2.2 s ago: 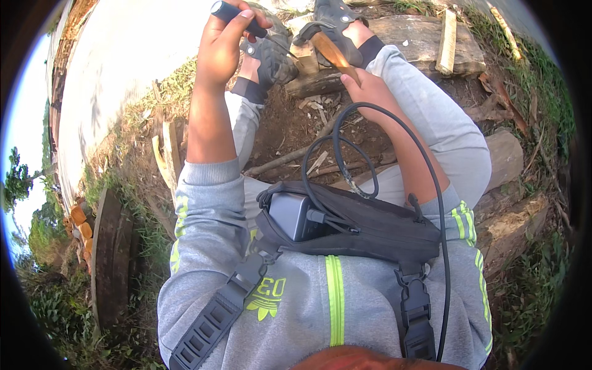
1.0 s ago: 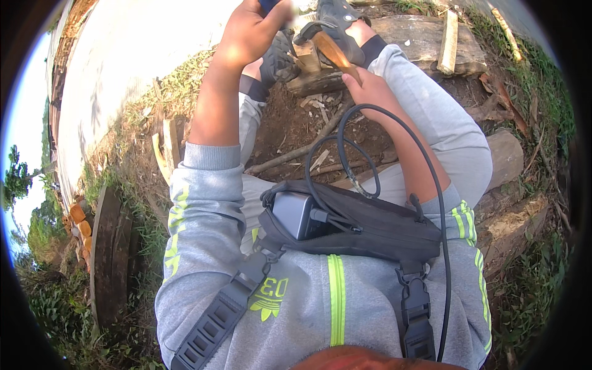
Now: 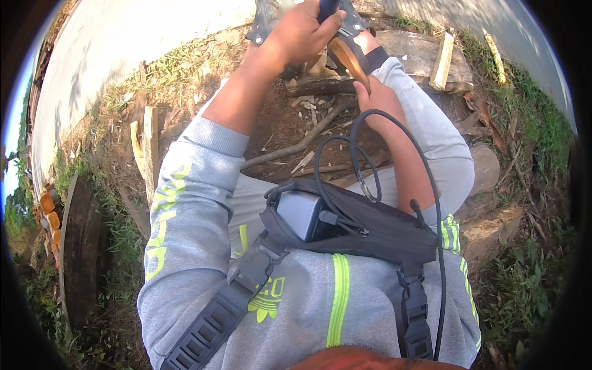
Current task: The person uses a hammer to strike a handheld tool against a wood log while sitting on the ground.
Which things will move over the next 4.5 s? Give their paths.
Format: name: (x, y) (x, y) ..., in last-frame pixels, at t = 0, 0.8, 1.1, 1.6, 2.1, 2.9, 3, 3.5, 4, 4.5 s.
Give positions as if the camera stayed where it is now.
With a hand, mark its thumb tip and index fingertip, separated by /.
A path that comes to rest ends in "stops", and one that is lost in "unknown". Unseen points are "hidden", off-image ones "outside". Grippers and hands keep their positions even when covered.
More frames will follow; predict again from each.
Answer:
claw hammer with wooden handle: (346, 57) outside outside (415, 25) (467, 20) (398, 25) outside (457, 17) (445, 27) (386, 36)
chisel with blue handle: (327, 11) (329, 6) (325, 6) (322, 18) (325, 17) (331, 24) (327, 22) (333, 22) (318, 22) (327, 25)
left hand: (342, 15)/(334, 3) (342, 9)/outside (340, 8)/outside (342, 17)/(332, 16) (345, 21)/(331, 25) (351, 26)/(344, 26) (347, 26)/(340, 25) (353, 28)/(345, 32) (339, 27)/(332, 32) (347, 31)/(335, 39)
right hand: (357, 83)/(366, 89) (439, 24)/(435, 37) (445, 20)/(445, 35) (426, 45)/(430, 59) (441, 35)/(435, 47) (424, 60)/(433, 61) (444, 51)/(442, 60) (439, 61)/(442, 62) (430, 53)/(435, 43) (412, 67)/(423, 65)

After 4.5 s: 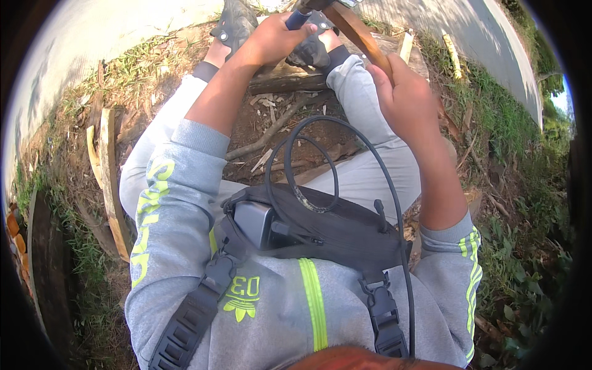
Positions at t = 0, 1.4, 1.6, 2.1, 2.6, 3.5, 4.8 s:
claw hammer with wooden handle: (356, 32) (427, 21) (364, 31) (421, 30) (406, 22) outside (467, 44)
chisel with blue handle: (294, 21) (291, 15) (299, 20) (295, 12) (283, 11) (282, 5) (312, 23)
left hand: (314, 27)/(300, 35) (311, 26)/(296, 41) (317, 26)/(301, 41) (317, 23)/(301, 38) (309, 19)/(292, 35) (304, 16)/(291, 32) (315, 30)/(309, 36)
right hand: (380, 61)/(389, 59) (403, 51)/(405, 51) (383, 56)/(391, 57) (396, 44)/(392, 44) (387, 40)/(389, 42) (397, 35)/(395, 37) (415, 66)/(411, 76)

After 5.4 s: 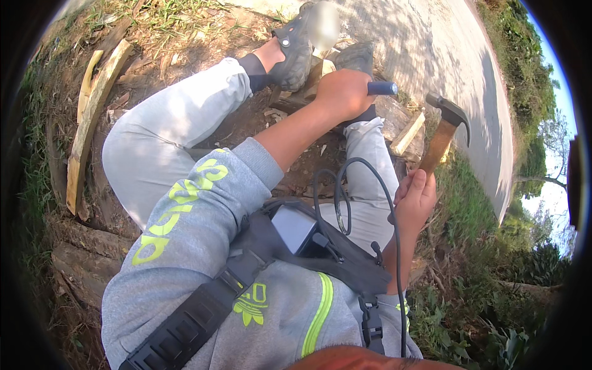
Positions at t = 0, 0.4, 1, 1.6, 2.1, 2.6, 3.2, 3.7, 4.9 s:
claw hammer with wooden handle: (438, 144) (440, 134) (433, 142) (422, 137) (474, 160) (479, 160) (498, 171) (432, 144) (440, 133)
right hand: (421, 169)/(411, 175) (430, 163)/(419, 167) (427, 168)/(419, 177) (428, 163)/(420, 171) (440, 167)/(426, 174) (442, 175)/(430, 178) (465, 173)/(450, 178) (429, 169)/(421, 174) (432, 163)/(425, 174)

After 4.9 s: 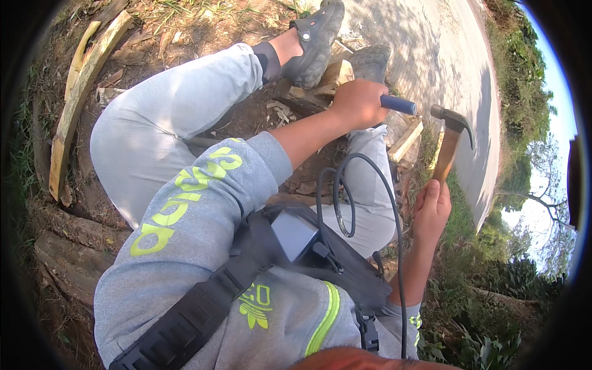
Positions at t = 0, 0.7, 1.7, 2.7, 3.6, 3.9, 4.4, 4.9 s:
claw hammer with wooden handle: (447, 153) (478, 195) (427, 154) (346, 108) (346, 102) (343, 102) (360, 106) (381, 113)
chisel with blue handle: (388, 102) (389, 99) (384, 99) (386, 94) (381, 98) (377, 98) (386, 97) (352, 80)
left hand: (386, 105)/(382, 101) (387, 107)/(381, 102) (390, 108)/(377, 102) (358, 76)/(347, 82) (376, 91)/(357, 94) (373, 91)/(354, 93) (366, 97)/(367, 84) (318, 76)/(343, 66)
right hand: (436, 180)/(427, 188) (437, 187)/(426, 186) (426, 179)/(416, 185) (343, 138)/(337, 137) (342, 129)/(343, 133) (339, 127)/(340, 131) (351, 128)/(343, 129) (368, 134)/(358, 133)

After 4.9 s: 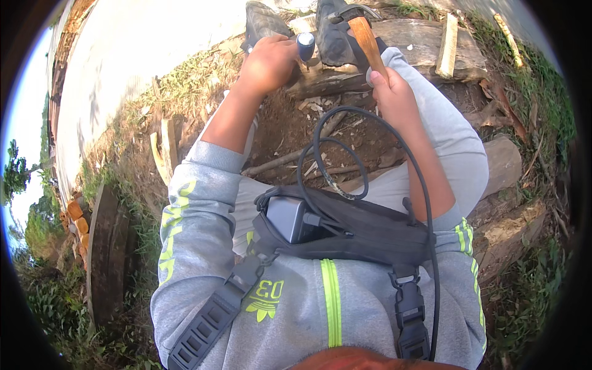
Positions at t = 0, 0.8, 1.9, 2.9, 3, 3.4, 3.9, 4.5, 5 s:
claw hammer with wooden handle: (368, 44) (512, 45) (446, 39) (408, 80) (463, 42) (507, 12) hidden (495, 26) (449, 71)
chisel with blue handle: (304, 47) (327, 48) stops
left hand: (294, 65)/(303, 39) (302, 63)/(306, 42) (306, 64)/(312, 40) (227, 64)/(225, 66) (233, 60)/(233, 61) (243, 62)/(243, 67) (244, 61)/(244, 64) (243, 66)/(243, 69) (245, 66)/(247, 67)
right hand: (373, 75)/(370, 81) (486, 81)/(468, 83) (459, 82)/(452, 92) (427, 114)/(440, 113) (452, 102)/(450, 107) (476, 70)/(468, 83) unknown

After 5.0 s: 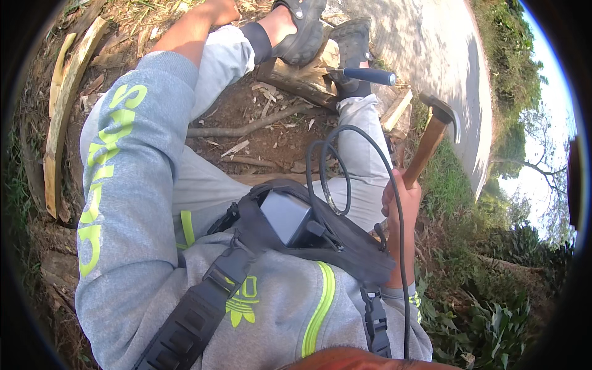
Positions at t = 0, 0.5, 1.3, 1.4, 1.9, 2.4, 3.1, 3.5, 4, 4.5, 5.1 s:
claw hammer with wooden handle: (426, 146) (450, 148) (480, 177) (382, 144) (393, 137) (380, 167) (444, 188) (426, 184) (433, 184) (461, 188) (487, 231)
right hand: (397, 173)/(397, 182) (416, 174)/(414, 186) (427, 167)/(422, 179) (378, 177)/(380, 188) (378, 176)/(381, 184) (359, 194)/(359, 205) (398, 192)/(393, 203) (379, 194)/(375, 203) (390, 192)/(385, 202) (417, 192)/(412, 203) (444, 195)/(434, 206)

